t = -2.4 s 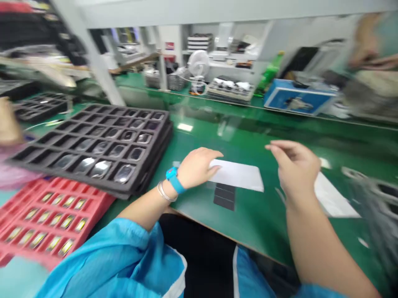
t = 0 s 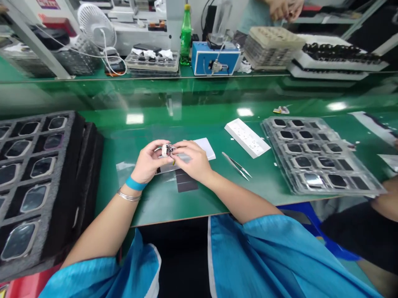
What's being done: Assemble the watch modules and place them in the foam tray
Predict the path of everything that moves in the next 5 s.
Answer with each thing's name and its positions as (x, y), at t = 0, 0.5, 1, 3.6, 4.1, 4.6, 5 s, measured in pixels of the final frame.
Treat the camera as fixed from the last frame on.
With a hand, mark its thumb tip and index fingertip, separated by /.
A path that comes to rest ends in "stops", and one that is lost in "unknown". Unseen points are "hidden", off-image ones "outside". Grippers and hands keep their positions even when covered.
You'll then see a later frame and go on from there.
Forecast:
smartwatch module with yellow battery: (167, 150) (169, 151) (162, 147) (175, 166) (135, 150) (148, 154) (149, 154)
left hand: (174, 161)/(168, 144) (178, 161)/(169, 146) (165, 149)/(163, 137) (178, 160)/(181, 158) (144, 143)/(142, 142) (152, 149)/(151, 147) (153, 149)/(151, 147)
right hand: (173, 155)/(171, 156) (174, 157)/(172, 160) (222, 125)/(217, 124) unknown

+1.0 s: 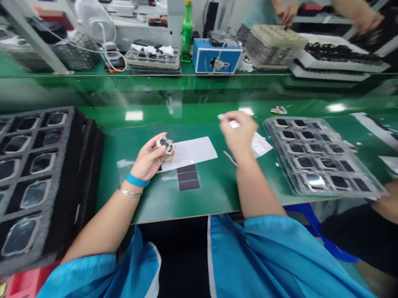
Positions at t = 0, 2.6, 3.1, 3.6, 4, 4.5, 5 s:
smartwatch module with yellow battery: (165, 145) (177, 164) (137, 147) (150, 152) (151, 151) (167, 158) (169, 161)
left hand: (168, 147)/(165, 134) (180, 158)/(183, 156) (147, 140)/(144, 140) (154, 146)/(153, 145) (155, 146)/(153, 145) (170, 152)/(168, 150) (173, 156)/(172, 153)

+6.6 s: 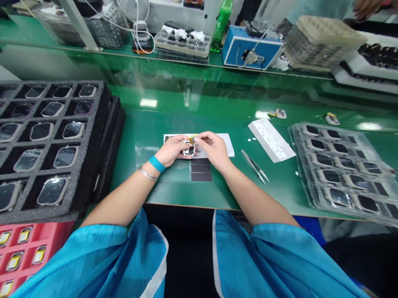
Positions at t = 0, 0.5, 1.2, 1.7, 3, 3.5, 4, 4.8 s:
smartwatch module with yellow battery: (189, 149) (189, 148) (190, 141) (177, 125) hidden hidden hidden hidden
smartwatch module with yellow battery: (280, 113) (280, 113) (280, 113) (280, 113) hidden (255, 111) (253, 110) (193, 134)
left hand: (193, 146)/(192, 142) (189, 145)/(194, 140) (197, 143)/(196, 135) (182, 129)/(180, 115) unknown
right hand: (194, 138)/(196, 137) (191, 144)/(189, 146) (190, 146)/(191, 133) (204, 133)/(208, 122) (256, 103)/(256, 94) (250, 110)/(250, 109) (253, 107)/(258, 104) (198, 143)/(196, 141)

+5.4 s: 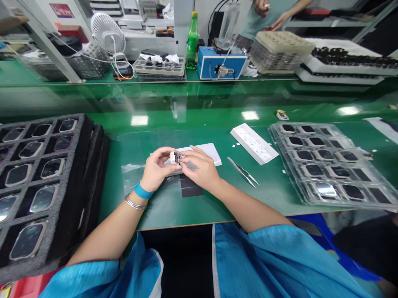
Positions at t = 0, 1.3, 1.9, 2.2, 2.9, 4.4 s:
smartwatch module with yellow battery: (175, 157) (181, 163) (170, 154) (168, 157) (175, 162) (153, 157)
left hand: (182, 168)/(174, 152) (182, 168)/(181, 158) (173, 158)/(167, 145) (171, 162)/(169, 146) (179, 169)/(175, 152) (159, 150)/(156, 148)
right hand: (181, 163)/(176, 164) (182, 164)/(181, 165) (247, 132)/(243, 132) (194, 147)/(193, 144) (184, 160)/(182, 162) (172, 154)/(171, 153)

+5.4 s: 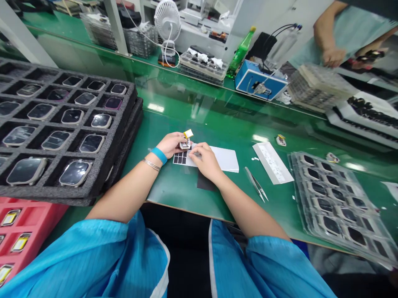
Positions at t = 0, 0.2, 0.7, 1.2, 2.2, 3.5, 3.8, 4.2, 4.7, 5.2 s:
smartwatch module with yellow battery: (185, 143) (186, 143) (191, 148) (198, 153) (201, 152) (181, 138) (94, 116) (27, 69) (41, 71) (55, 73)
smartwatch module with yellow battery: (281, 140) (281, 140) (281, 140) (281, 140) (281, 140) (281, 140) (281, 140) (281, 140) (281, 140) (269, 118)
left hand: (188, 141)/(189, 138) (188, 141)/(188, 138) (194, 143)/(192, 140) (201, 150)/(198, 146) (204, 152)/(201, 146) (183, 139)/(185, 123) (121, 132)/(110, 95) (55, 75)/(30, 66) unknown
right hand: (189, 155)/(188, 156) (184, 158)/(185, 160) (201, 149)/(205, 151) (197, 152)/(204, 150) (204, 146)/(202, 147) (199, 148)/(202, 138) (201, 146)/(203, 141) (204, 144)/(205, 139) (281, 111)/(282, 104) (248, 125)/(248, 124)

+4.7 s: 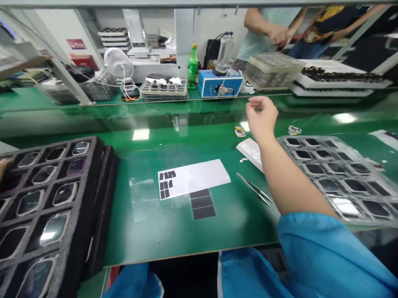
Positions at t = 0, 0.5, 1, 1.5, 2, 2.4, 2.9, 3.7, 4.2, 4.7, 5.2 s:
smartwatch module with yellow battery: (240, 132) (228, 128) (188, 177) (180, 175) (181, 178) (181, 178) (182, 178) (180, 179) (180, 180) (188, 189) (157, 173)
right hand: (244, 113)/(243, 106) (223, 131)/(223, 130) (188, 172)/(183, 166) (188, 177)/(187, 177) (186, 179)/(182, 181) (185, 179)/(182, 181) (187, 180)/(184, 182) (190, 173)/(187, 164) (195, 176)/(193, 166) (191, 176)/(186, 171) (174, 177)/(172, 178)

